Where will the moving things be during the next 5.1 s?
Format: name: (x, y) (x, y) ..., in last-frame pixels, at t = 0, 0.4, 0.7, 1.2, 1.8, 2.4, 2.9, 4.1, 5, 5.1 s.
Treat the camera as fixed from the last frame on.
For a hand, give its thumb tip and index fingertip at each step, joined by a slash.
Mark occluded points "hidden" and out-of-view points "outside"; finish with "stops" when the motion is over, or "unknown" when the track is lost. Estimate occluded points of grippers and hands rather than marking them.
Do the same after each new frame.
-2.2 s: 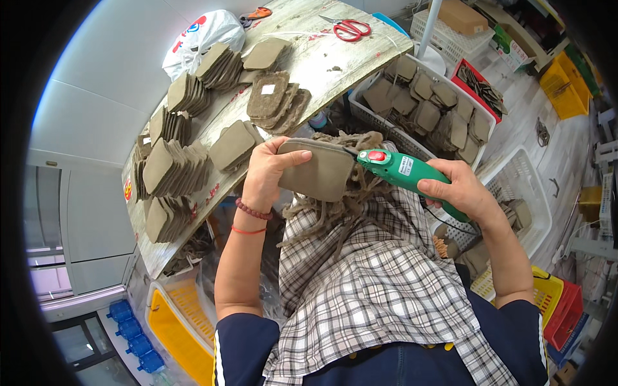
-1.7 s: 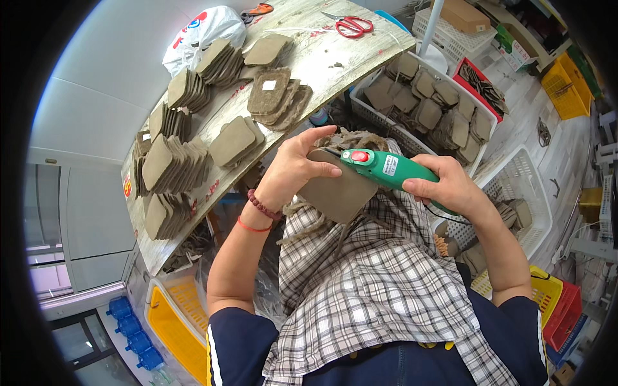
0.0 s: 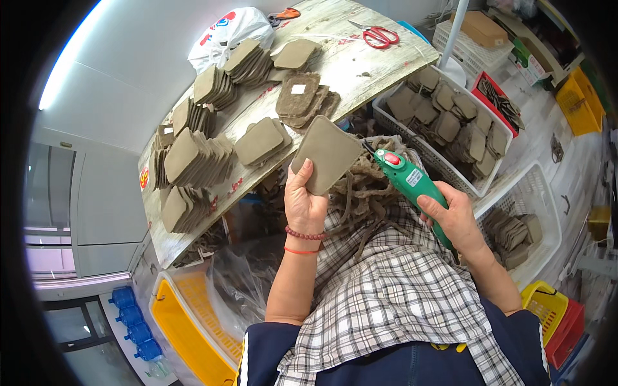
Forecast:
green electric fabric cutter: (411, 181) (412, 183) (414, 164) (436, 163) (417, 152) (426, 151) (440, 138) (437, 165) (420, 181) (417, 181)
olive fabric pad: (326, 154) (330, 158) (308, 154) (255, 141) stops
olive fabric pad: (297, 95) (297, 95) (297, 95) (297, 95) (273, 79) (340, 92) (376, 115) (377, 169) (368, 187) (369, 193)
left hand: (307, 160)/(303, 148) (314, 161)/(298, 152) (287, 156)/(272, 149) (257, 123)/(250, 110) (279, 89)/(276, 82) (346, 104)/(333, 90) (381, 130)/(376, 113) (368, 174)/(374, 149) (366, 175)/(364, 163) (368, 180)/(366, 168)
right hand: (420, 199)/(419, 198) (420, 202)/(419, 197) (421, 184)/(421, 180) (442, 176)/(440, 181) (423, 169)/(422, 169) (431, 169)/(429, 172) (446, 158)/(443, 161) (446, 183)/(445, 182) (432, 199)/(431, 191) (429, 198)/(429, 191)

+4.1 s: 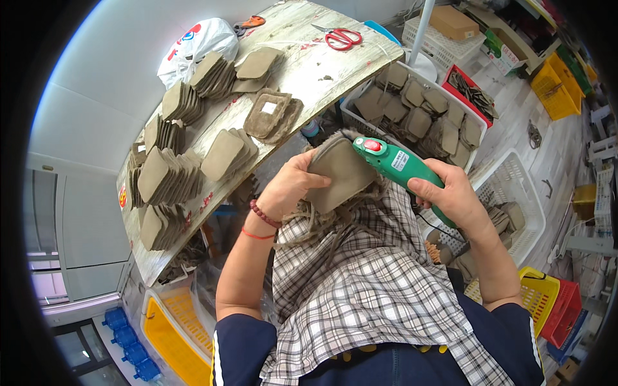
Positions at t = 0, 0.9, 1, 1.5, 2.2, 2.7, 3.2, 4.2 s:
green electric fabric cutter: (400, 165) (384, 183) (380, 182) (387, 164) (384, 154) (390, 155) (395, 148) (409, 170)
olive fabric pad: (339, 174) (330, 193) (332, 199) (211, 156) (217, 153) stops
olive fabric pad: (267, 113) (267, 113) (267, 113) (267, 113) (243, 86) (302, 98) (330, 116) (345, 164)
left hand: (331, 180)/(336, 153) (328, 181)/(326, 169) (330, 186)/(329, 173) (205, 147)/(200, 138) (255, 98)/(258, 93) (307, 108)/(295, 98) (334, 128)/(324, 111) (339, 171)/(346, 143)
right hand: (410, 182)/(410, 181) (396, 200)/(397, 192) (393, 200)/(394, 192) (398, 176)/(396, 180) (392, 168)/(392, 172) (396, 173)/(397, 176) (402, 165)/(402, 171) (418, 192)/(423, 176)

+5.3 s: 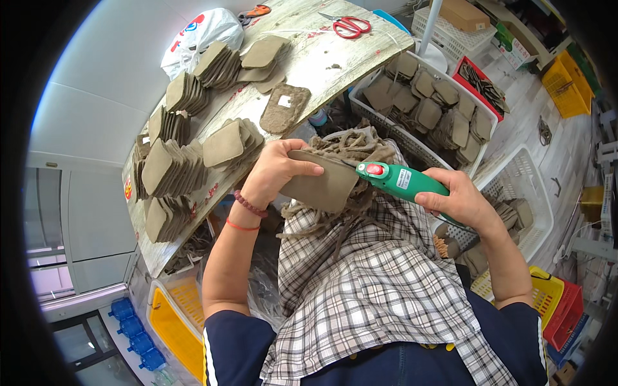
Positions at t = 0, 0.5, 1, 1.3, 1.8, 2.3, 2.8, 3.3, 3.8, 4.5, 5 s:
green electric fabric cutter: (404, 182) (386, 176) (382, 178) (372, 175) (409, 158) (410, 164) (401, 148) (405, 148) (416, 132) (430, 163) (416, 160)
olive fabric pad: (320, 181) (338, 190) (322, 183) (326, 197) (219, 140) stops
olive fabric pad: (285, 108) (285, 108) (285, 108) (285, 108) (285, 108) (285, 100) (280, 85) (315, 84) (355, 110) (353, 142) (355, 165)
left hand: (318, 170)/(313, 157) (337, 180)/(339, 139) (318, 172)/(318, 161) (324, 180)/(324, 169) (221, 123)/(214, 107) (295, 120)/(282, 102) (289, 98)/(285, 87) (328, 99)/(318, 87) (362, 128)/(355, 112) (342, 156)/(345, 128) (344, 175)/(350, 150)
right hand: (416, 199)/(416, 192) (399, 195)/(400, 186) (394, 196)/(393, 189) (386, 191)/(385, 185) (419, 171)/(416, 174) (420, 177)/(417, 180) (408, 165)/(407, 166) (409, 167)/(409, 168) (421, 154)/(421, 156) (439, 188)/(443, 168) (426, 179)/(425, 177)

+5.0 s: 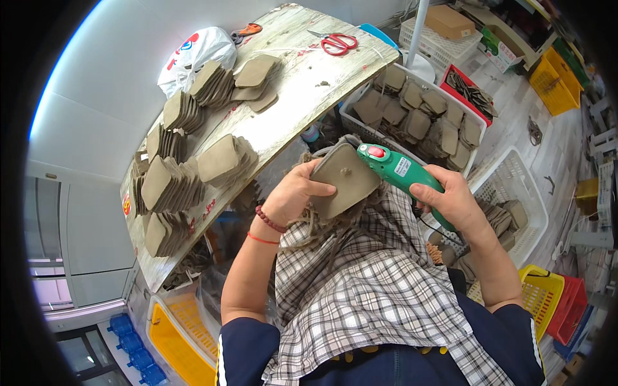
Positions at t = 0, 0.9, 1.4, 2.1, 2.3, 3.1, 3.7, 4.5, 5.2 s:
green electric fabric cutter: (402, 170) (390, 188) (367, 180) (406, 171) (408, 171) (341, 72) (335, 48) (349, 64) (349, 64)
olive fabric pad: (343, 179) (323, 193) (325, 211) (224, 152) (235, 144) (282, 41) stops
stack of smooth olive fabric pads: (228, 161) (228, 161) (228, 161) (234, 159) (246, 149) (290, 47) stops
left hand: (334, 189)/(339, 165) (322, 184)/(323, 173) (315, 198)/(318, 184) (233, 181)/(222, 137) (252, 167)/(231, 128) (303, 53)/(272, 43) (303, 66)/(297, 51) (321, 127)/(325, 112) (332, 124)/(336, 107)
right hand: (412, 188)/(412, 185) (401, 205)/(402, 193) (383, 194)/(382, 191) (417, 183)/(416, 186) (419, 181)/(416, 186) (344, 85)/(358, 77) (327, 83)/(347, 54) (424, 233)/(443, 225) (427, 224)/(429, 226)

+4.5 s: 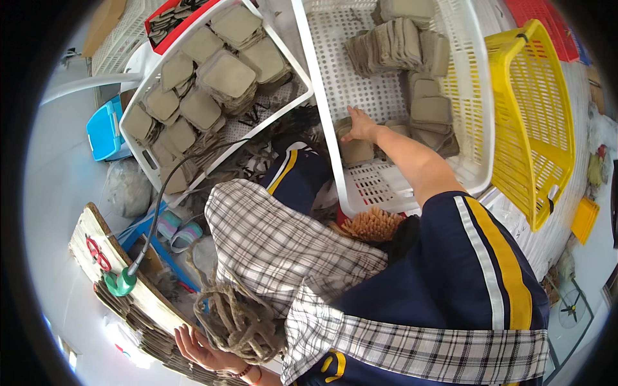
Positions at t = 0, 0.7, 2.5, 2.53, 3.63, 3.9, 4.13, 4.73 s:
green electric fabric cutter: (122, 282) (122, 282) (122, 282) (122, 282) (117, 251) (117, 245) (125, 258) (204, 334)
stack of furry-backed olive fabric pads: (354, 143) (352, 145) (357, 142) (352, 147) (185, 364) (193, 373) stops
olive fabric pad: hidden hidden hidden hidden (176, 324) (175, 331) (174, 336) (187, 373)
left hand: (194, 337)/(179, 330) (192, 341)/(176, 333) (231, 325)/(244, 289) (236, 317)/(256, 277) (185, 332)/(171, 333) (185, 334)/(176, 339) (185, 333)/(173, 340) (192, 375)/(184, 370)
right hand: (346, 142)/(351, 107) (336, 137)/(342, 131) (365, 154)/(361, 120) (361, 161)/(356, 129) (132, 255)/(115, 244) (130, 251)/(119, 237) (134, 275)/(136, 257) (224, 360)/(216, 332)

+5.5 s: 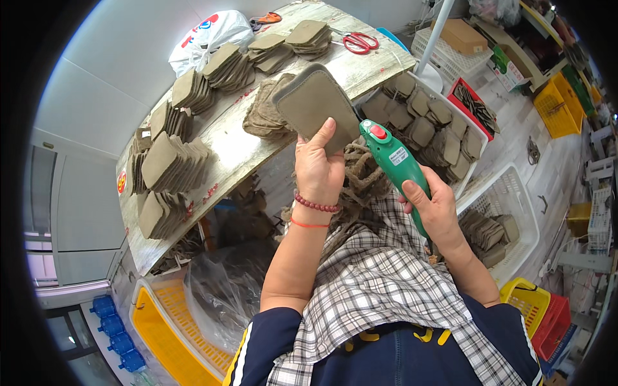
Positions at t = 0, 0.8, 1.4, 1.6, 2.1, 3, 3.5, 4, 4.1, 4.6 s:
green electric fabric cutter: (397, 162) (417, 159) (413, 174) (405, 171) (407, 177) (385, 178) (405, 185) (391, 180) (386, 177) (384, 174)
olive fabric pad: (317, 109) (340, 140) (345, 163) (348, 174) (314, 171) (345, 201) (318, 178) (330, 188) (335, 192) (288, 150)
left hand: (329, 120)/(314, 108) (342, 158)/(338, 136) (338, 178)/(340, 149) (341, 187)/(345, 160) (308, 161)/(306, 151) (342, 188)/(344, 178) (311, 165)/(313, 157) (327, 175)/(329, 166) (330, 179)/(333, 169) (277, 155)/(271, 143)
right hand: (405, 180)/(401, 171) (433, 180)/(425, 168) (424, 196)/(422, 177) (419, 189)/(414, 178) (424, 192)/(416, 192) (405, 192)/(400, 188) (420, 202)/(415, 188) (407, 198)/(401, 183) (403, 194)/(397, 180) (397, 189)/(391, 181)

